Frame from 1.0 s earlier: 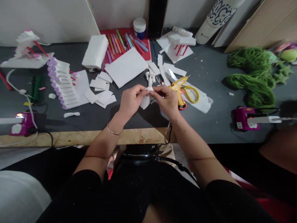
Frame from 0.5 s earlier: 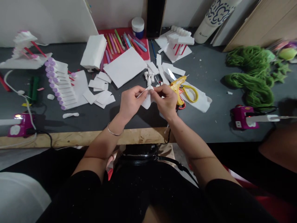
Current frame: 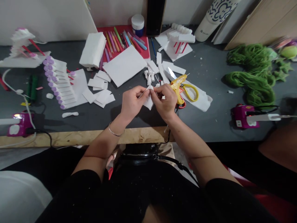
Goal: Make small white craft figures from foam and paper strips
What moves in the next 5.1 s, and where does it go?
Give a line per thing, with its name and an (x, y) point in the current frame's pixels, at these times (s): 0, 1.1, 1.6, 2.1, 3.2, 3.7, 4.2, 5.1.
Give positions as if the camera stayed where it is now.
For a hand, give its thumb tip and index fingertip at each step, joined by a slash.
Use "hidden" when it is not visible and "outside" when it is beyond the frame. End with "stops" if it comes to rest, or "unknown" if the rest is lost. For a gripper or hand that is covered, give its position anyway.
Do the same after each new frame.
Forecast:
small white tissue paper piece: (149, 97) (149, 92) (146, 88) (148, 90) (151, 89) (149, 91) (152, 92) (148, 89)
left hand: (151, 90)/(149, 95) (151, 90)/(148, 96) (151, 89)/(148, 94) (149, 91)/(148, 94) (147, 91)/(150, 89) (149, 92)/(145, 100) (151, 95)/(150, 99) (151, 88)/(148, 97)
right hand: (151, 90)/(151, 94) (151, 89)/(151, 92) (150, 91)/(145, 90) (148, 91)/(147, 89) (149, 90)/(148, 89) (147, 96)/(148, 89) (149, 93)/(151, 93) (148, 91)/(146, 90)

